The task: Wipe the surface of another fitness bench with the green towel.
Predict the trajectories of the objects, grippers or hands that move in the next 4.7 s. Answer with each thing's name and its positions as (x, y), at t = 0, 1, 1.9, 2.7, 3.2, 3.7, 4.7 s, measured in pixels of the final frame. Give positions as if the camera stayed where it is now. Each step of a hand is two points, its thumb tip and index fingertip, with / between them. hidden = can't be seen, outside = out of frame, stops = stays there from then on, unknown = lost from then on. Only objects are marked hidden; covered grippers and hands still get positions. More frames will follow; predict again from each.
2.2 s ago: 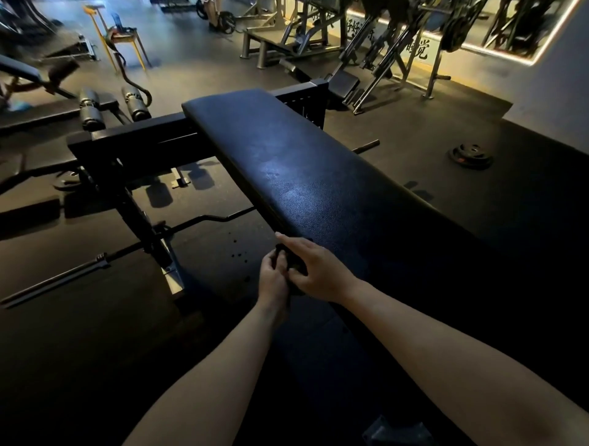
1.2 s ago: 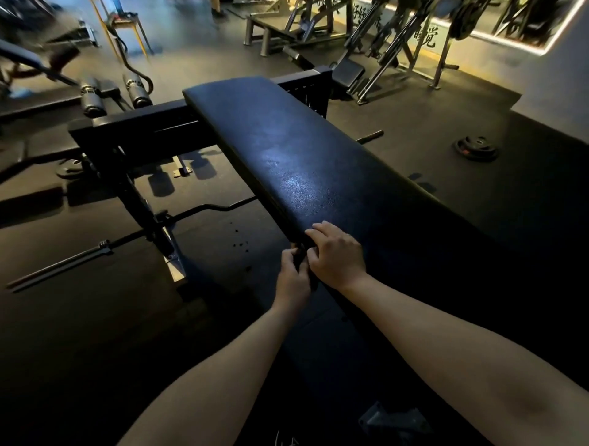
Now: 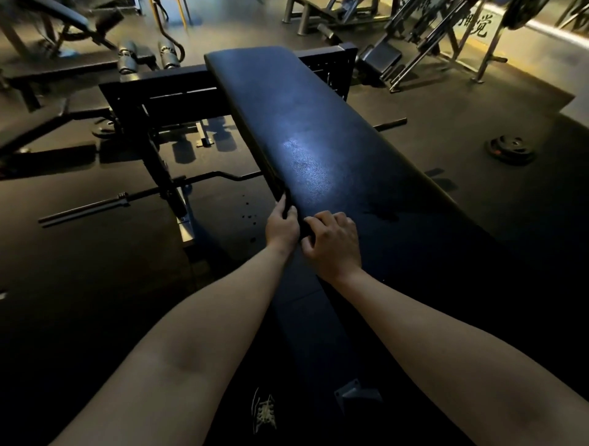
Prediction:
dark green towel: (294, 216) (308, 246) (302, 211) (330, 209) (388, 205) (361, 207) (374, 211)
left hand: (293, 208)/(288, 195) (308, 251)/(310, 237) (317, 238)/(304, 225) (315, 238)/(295, 221) (323, 239)/(318, 215) (324, 238)/(318, 214) (327, 246)/(297, 226)
right hand: (309, 239)/(310, 228) (317, 268)/(307, 234) (315, 217)/(301, 209) (345, 215)/(330, 204) (401, 211)/(391, 192) (376, 213)/(360, 198) (383, 224)/(371, 204)

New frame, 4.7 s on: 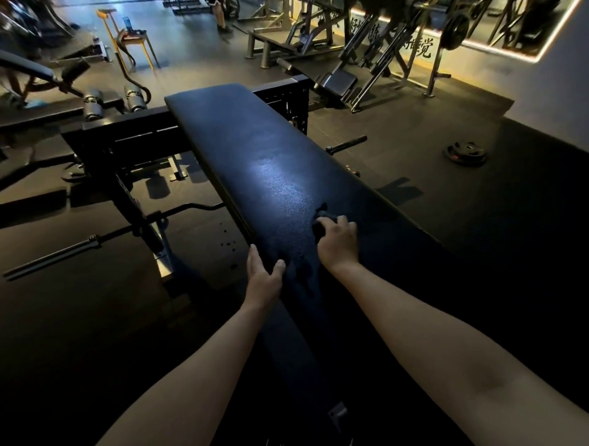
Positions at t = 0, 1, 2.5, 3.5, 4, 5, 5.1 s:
dark green towel: (321, 226) (250, 270) (257, 257) (266, 273) (271, 283) (290, 263) (290, 257)
left hand: (281, 264)/(253, 248) (243, 273)/(254, 266) (254, 247)/(251, 246) (266, 276)/(260, 273) (273, 284)/(264, 280) (288, 254)/(283, 248) (291, 258)/(271, 245)
right hand: (330, 237)/(318, 220) (252, 273)/(244, 269) (273, 270)/(269, 258) (286, 272)/(276, 265) (306, 294)/(301, 288) (295, 277)/(279, 251) (312, 259)/(294, 248)

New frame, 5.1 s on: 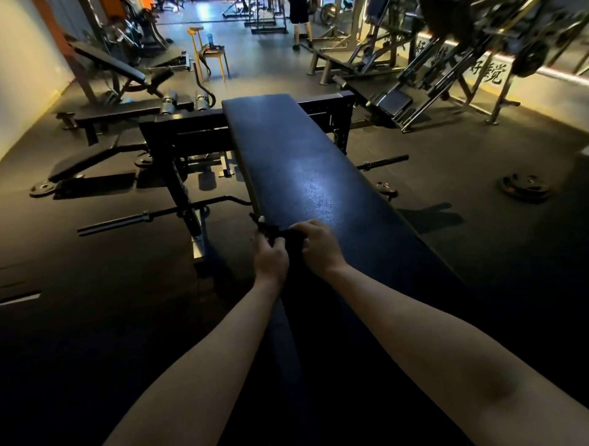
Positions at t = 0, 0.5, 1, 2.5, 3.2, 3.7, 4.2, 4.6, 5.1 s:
dark green towel: (286, 237) (329, 229) (355, 221) (362, 241) (361, 243) (362, 243) (362, 228) (320, 231) (288, 231)
left hand: (284, 237)/(273, 226) (336, 241)/(320, 227) (363, 236)/(352, 219) (368, 257)/(349, 234) (370, 257)/(349, 234) (371, 255)/(349, 235) (300, 252)/(279, 231) (300, 255)/(278, 237) (301, 257)/(263, 231)
right hand: (305, 243)/(291, 231) (342, 233)/(327, 218) (365, 226)/(355, 211) (370, 249)/(356, 239) (375, 246)/(360, 233) (377, 244)/(362, 233) (374, 237)/(364, 225) (337, 235)/(328, 221) (295, 229)/(284, 223)

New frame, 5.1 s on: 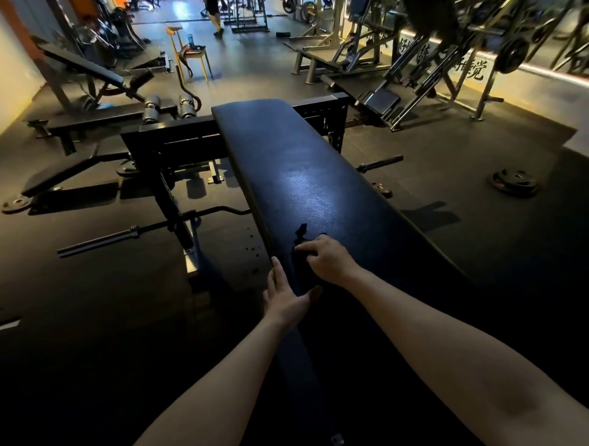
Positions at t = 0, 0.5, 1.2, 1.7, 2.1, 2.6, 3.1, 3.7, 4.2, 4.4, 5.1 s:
dark green towel: (302, 257) (286, 262) (295, 273) (337, 268) (247, 298) (249, 222) (258, 245) (260, 226) (284, 286) (288, 308) (282, 279)
left hand: (320, 287)/(274, 258) (320, 288)/(274, 256) (316, 287)/(276, 264) (314, 300)/(281, 278) (241, 286)/(261, 281) (248, 218)/(248, 215) (264, 255)/(268, 256) (262, 232)/(268, 231) (283, 300)/(288, 301) (292, 330)/(298, 333) (293, 287)/(292, 285)
right hand: (310, 256)/(297, 247) (288, 256)/(279, 254) (313, 276)/(298, 265) (334, 279)/(326, 269) (246, 293)/(235, 282) (270, 255)/(272, 237) (268, 252)/(272, 233) (274, 245)/(271, 238) (305, 291)/(296, 279) (309, 307)/(301, 293) (311, 317)/(306, 309)

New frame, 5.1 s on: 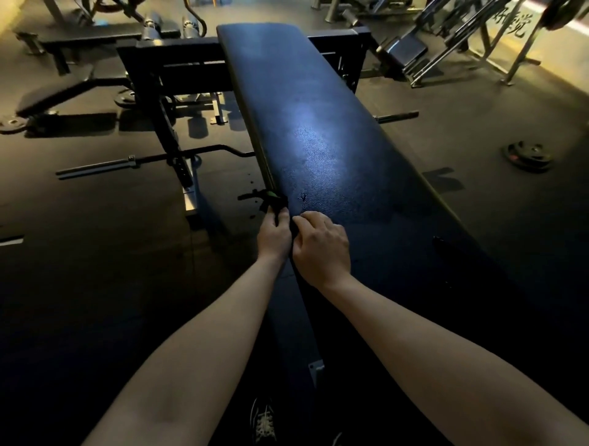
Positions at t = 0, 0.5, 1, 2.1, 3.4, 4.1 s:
dark green towel: (275, 200) (291, 255) (287, 234) (308, 182) (348, 218) (368, 218)
left hand: (286, 211)/(286, 211) (299, 271)/(302, 261) (280, 225)/(296, 224) (299, 237)/(280, 221) (319, 263)/(285, 233) (313, 274)/(284, 239)
right hand: (300, 236)/(296, 229) (316, 260)/(305, 243) (290, 259)/(284, 213) (315, 185)/(312, 175) (367, 223)/(355, 209) (386, 229)/(376, 215)

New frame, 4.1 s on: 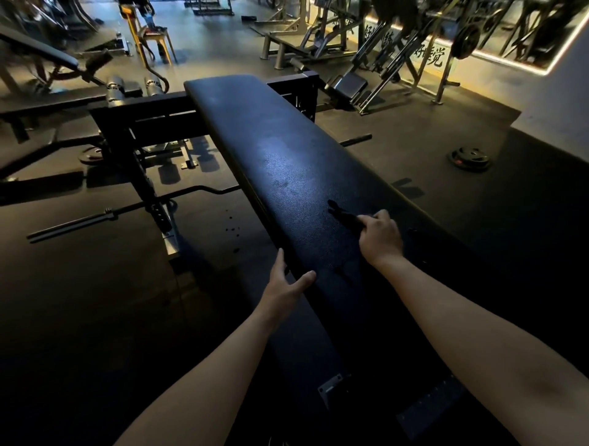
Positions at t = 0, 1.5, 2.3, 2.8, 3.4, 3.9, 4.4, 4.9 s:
dark green towel: (351, 222) (386, 204) (370, 217) (393, 188) (357, 210) (334, 191) (273, 237) (273, 252)
left hand: (314, 276)/(282, 253) (365, 230)/(344, 212) (377, 227)/(352, 208) (389, 225)/(366, 207) (331, 239)/(299, 228) (315, 249)/(274, 235) (285, 261)/(286, 243) (271, 260)/(266, 239)
right hand: (368, 228)/(357, 218) (401, 206)/(388, 199) (381, 212)/(367, 207) (409, 191)/(398, 187) (358, 225)/(343, 219) (341, 195)/(332, 188) (278, 235)/(263, 234) (281, 262)/(267, 234)

